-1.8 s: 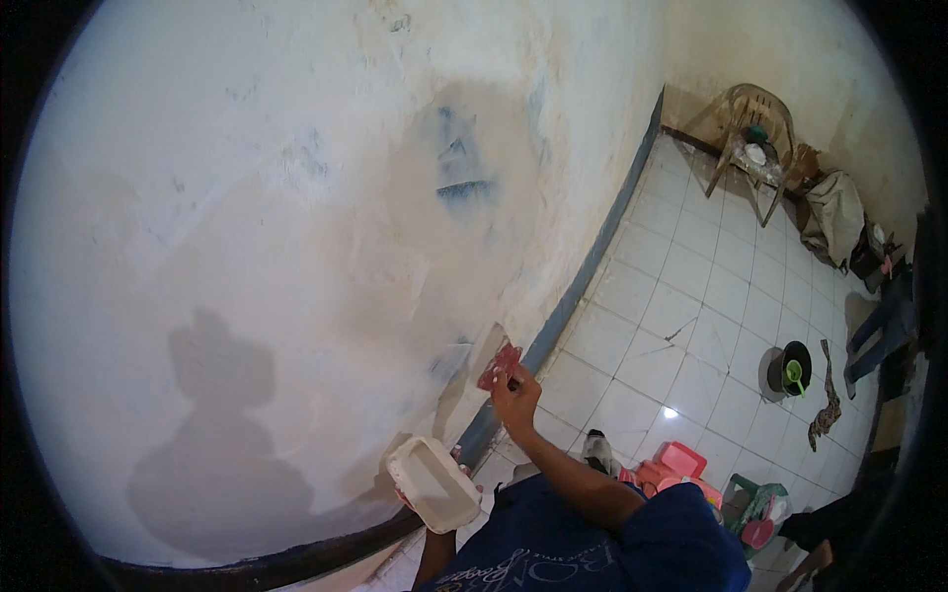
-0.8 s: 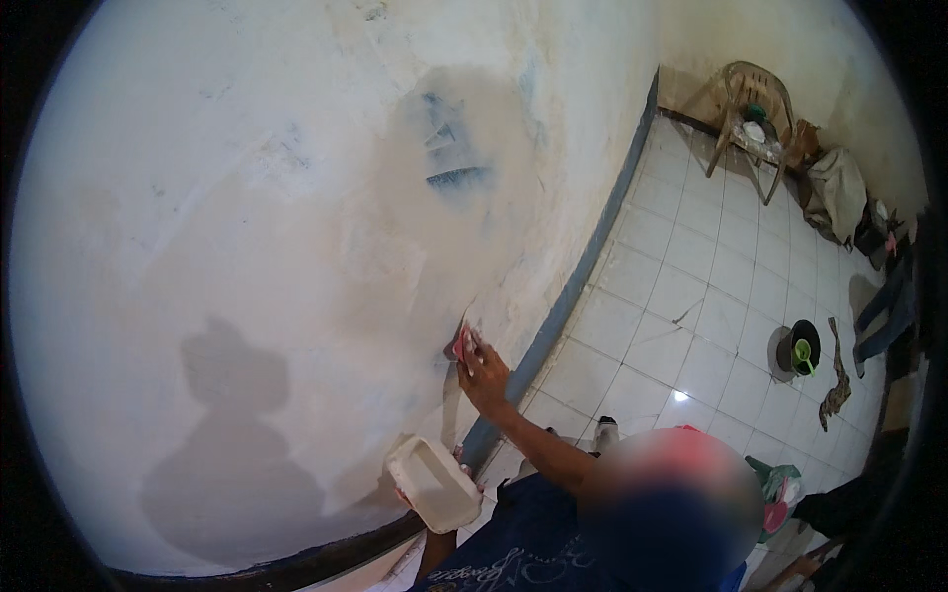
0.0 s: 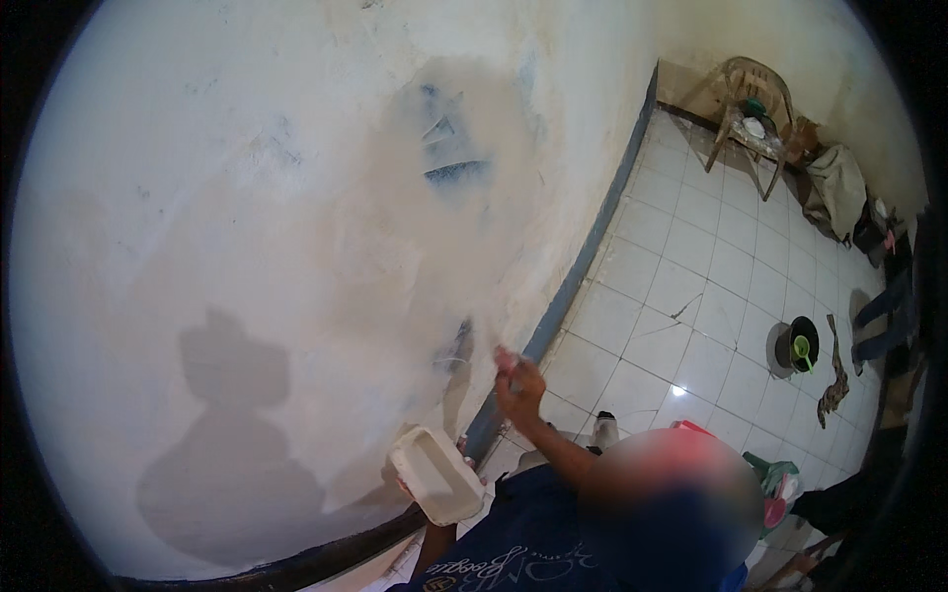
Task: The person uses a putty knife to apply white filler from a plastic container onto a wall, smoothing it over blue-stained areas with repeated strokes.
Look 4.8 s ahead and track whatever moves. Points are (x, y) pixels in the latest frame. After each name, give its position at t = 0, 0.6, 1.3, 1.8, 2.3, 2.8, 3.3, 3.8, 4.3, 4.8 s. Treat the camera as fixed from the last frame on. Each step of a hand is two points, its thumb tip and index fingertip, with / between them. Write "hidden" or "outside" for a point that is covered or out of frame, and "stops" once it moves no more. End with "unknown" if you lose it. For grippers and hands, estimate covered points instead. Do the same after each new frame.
red-handled putty knife: (502, 357) (501, 321) (508, 333) (526, 308) (493, 359) (457, 369) (531, 312) (490, 384) (464, 383) (494, 330)
right hand: (501, 368)/(501, 357) (503, 327)/(500, 319) (514, 330)/(509, 325) (527, 309)/(522, 304) (493, 355)/(488, 369) (460, 371)/(459, 370) (527, 325)/(523, 318) (491, 376)/(488, 378) (473, 382)/(472, 390) (497, 338)/(500, 337)

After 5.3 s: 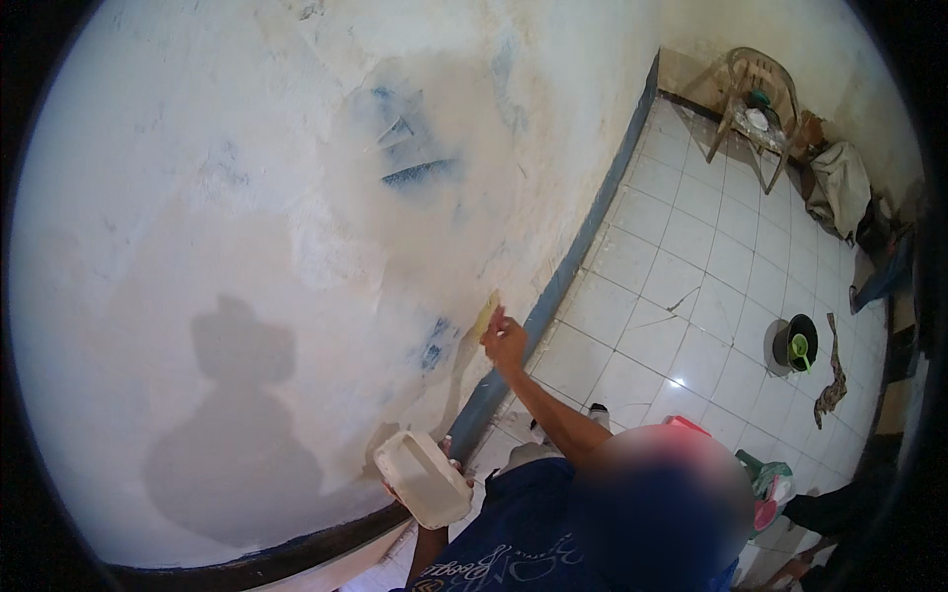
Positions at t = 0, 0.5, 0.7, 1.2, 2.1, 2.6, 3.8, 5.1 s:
red-handled putty knife: (493, 318) (470, 336) (486, 380) (478, 339) (469, 320) (494, 358) (514, 264) (524, 285)
right hand: (494, 324)/(489, 338) (476, 347)/(477, 339) (483, 380)/(483, 375) (479, 345)/(480, 338) (473, 330)/(475, 320) (488, 363)/(489, 351) (514, 282)/(515, 273) (520, 297)/(520, 284)

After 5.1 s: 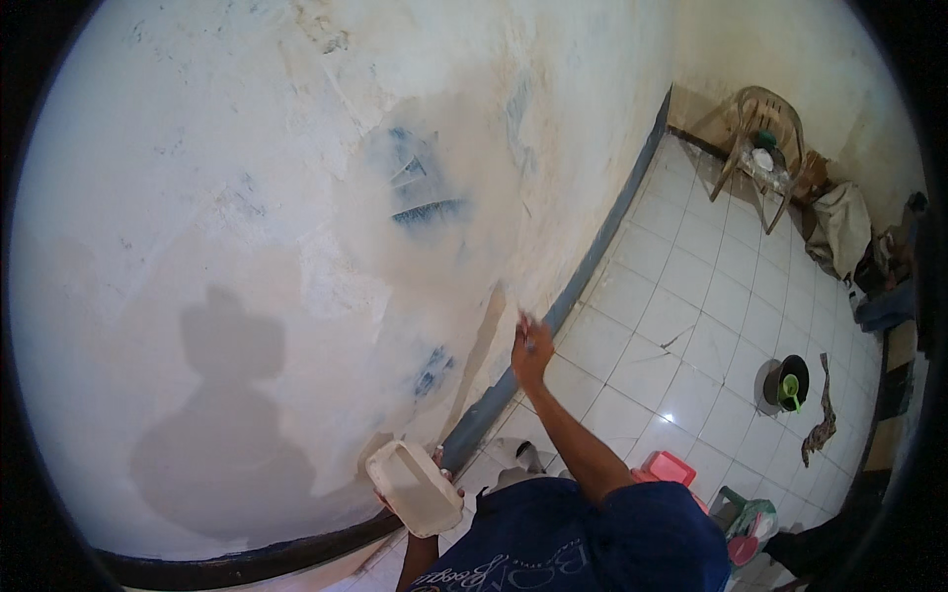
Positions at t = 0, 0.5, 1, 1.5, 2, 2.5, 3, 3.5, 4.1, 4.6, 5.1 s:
red-handled putty knife: (523, 318) (517, 327) (520, 327) (505, 336) (534, 295) (524, 313) (511, 329) (513, 314) (489, 316) (517, 289) (497, 301)
right hand: (519, 329)/(520, 317) (502, 340)/(504, 332) (520, 326)/(515, 336) (500, 341)/(504, 339) (524, 311)/(526, 300) (523, 326)/(522, 320) (504, 345)/(507, 336) (509, 331)/(511, 324) (485, 338)/(485, 334) (513, 307)/(514, 296) (490, 333)/(490, 325)

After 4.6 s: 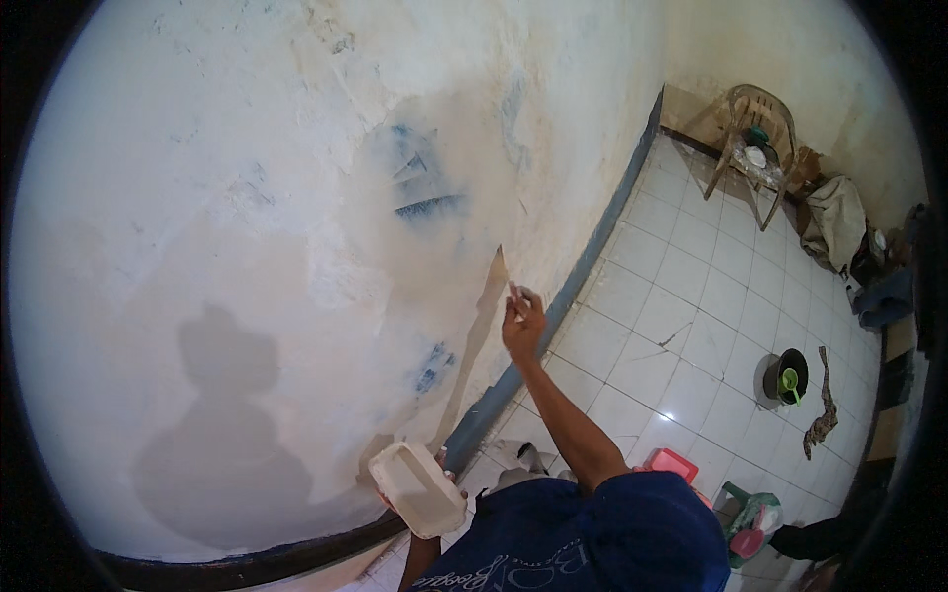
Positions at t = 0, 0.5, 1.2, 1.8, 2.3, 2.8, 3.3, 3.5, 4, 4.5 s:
red-handled putty knife: (512, 287) (493, 300) (471, 354) (455, 400) (478, 345) (449, 386) (452, 399) (489, 379) (555, 397) (561, 366)
white plastic filler container: (418, 488) (412, 492) (415, 493) (412, 493) (414, 494) (411, 494) (420, 484) (419, 488) (483, 438) (532, 401)
left hand: (374, 492)/(411, 454) (371, 496)/(407, 457) (373, 497)/(412, 460) (369, 497)/(407, 457) (371, 498)/(406, 459) (369, 499)/(407, 459) (373, 492)/(415, 452) (374, 494)/(416, 455) (428, 440)/(461, 407) (489, 397)/(521, 372)
right hand: (509, 306)/(509, 294) (487, 332)/(487, 324) (482, 363)/(479, 354) (467, 406)/(467, 401) (484, 354)/(483, 343) (454, 400)/(451, 389) (457, 408)/(456, 398) (493, 387)/(490, 384) (564, 390)/(566, 382) (563, 383)/(568, 363)

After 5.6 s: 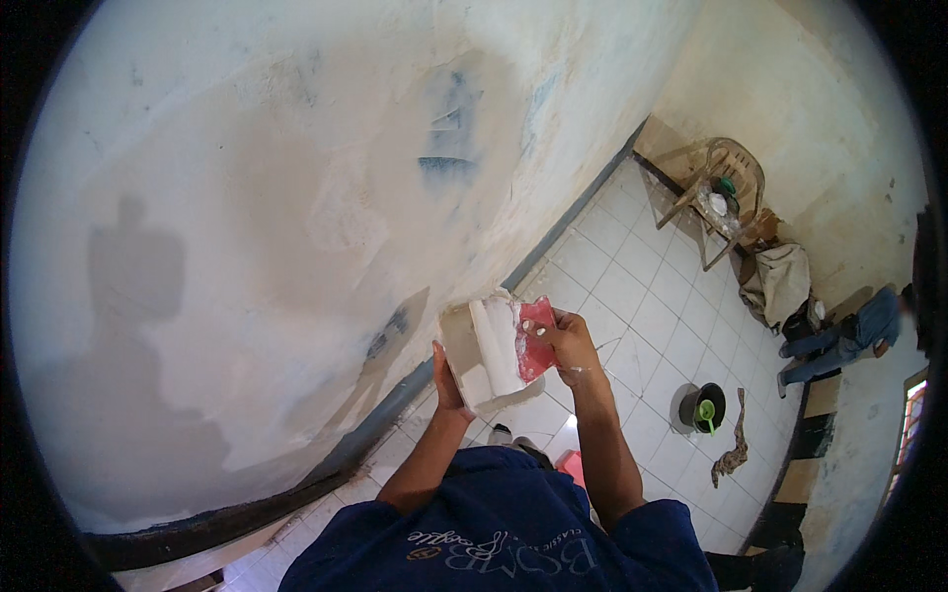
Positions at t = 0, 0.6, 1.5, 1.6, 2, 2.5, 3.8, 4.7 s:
red-handled putty knife: (518, 339) (533, 330) (550, 334) (549, 336) (536, 327) (473, 152) (509, 194) (445, 192)
white plastic filler container: (481, 355) (481, 346) (493, 355) (492, 355) (478, 354) (447, 370) (433, 398) (424, 402)
left hand: (432, 340)/(475, 319) (428, 334)/(468, 310) (457, 350)/(486, 327) (453, 352)/(482, 328) (429, 350)/(459, 321) (397, 368)/(425, 336) (385, 393)/(416, 363) (375, 394)/(411, 363)
right hand: (528, 328)/(523, 323) (544, 313)/(535, 312) (558, 323)/(559, 330) (556, 326)/(554, 327) (549, 318)/(543, 314) (471, 182)/(476, 150) (484, 219)/(499, 191) (445, 221)/(454, 193)

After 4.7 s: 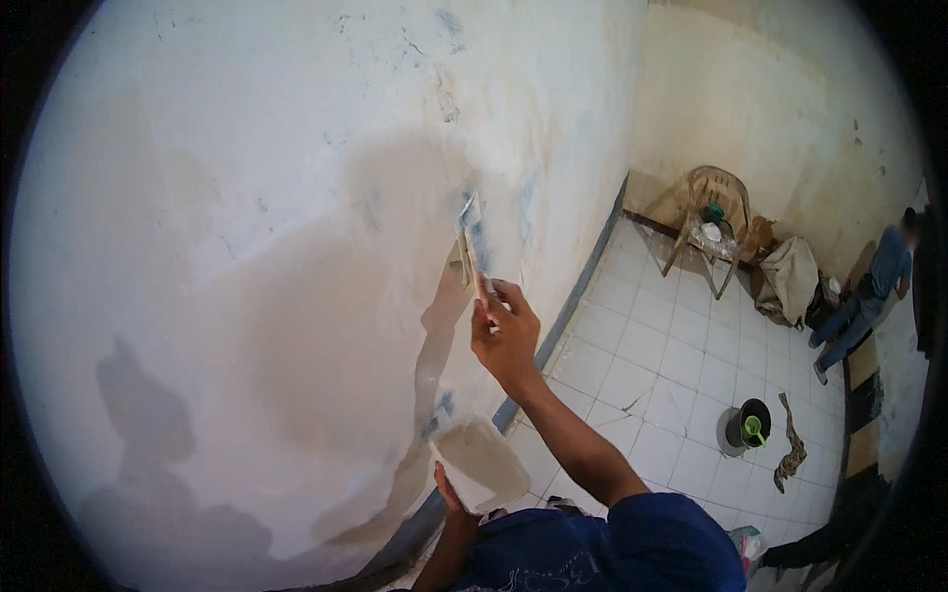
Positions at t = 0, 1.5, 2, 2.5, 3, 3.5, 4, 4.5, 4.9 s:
red-handled putty knife: (477, 278) (476, 362) (514, 278) (521, 312) (495, 287) (514, 286) (501, 263) (527, 271) (516, 312)
right hand: (480, 302)/(484, 278) (473, 372)/(476, 361) (504, 293)/(504, 292) (512, 323)/(513, 318) (489, 314)/(495, 299) (509, 309)/(510, 301) (495, 284)/(497, 277) (511, 295)/(515, 281) (509, 324)/(510, 318)

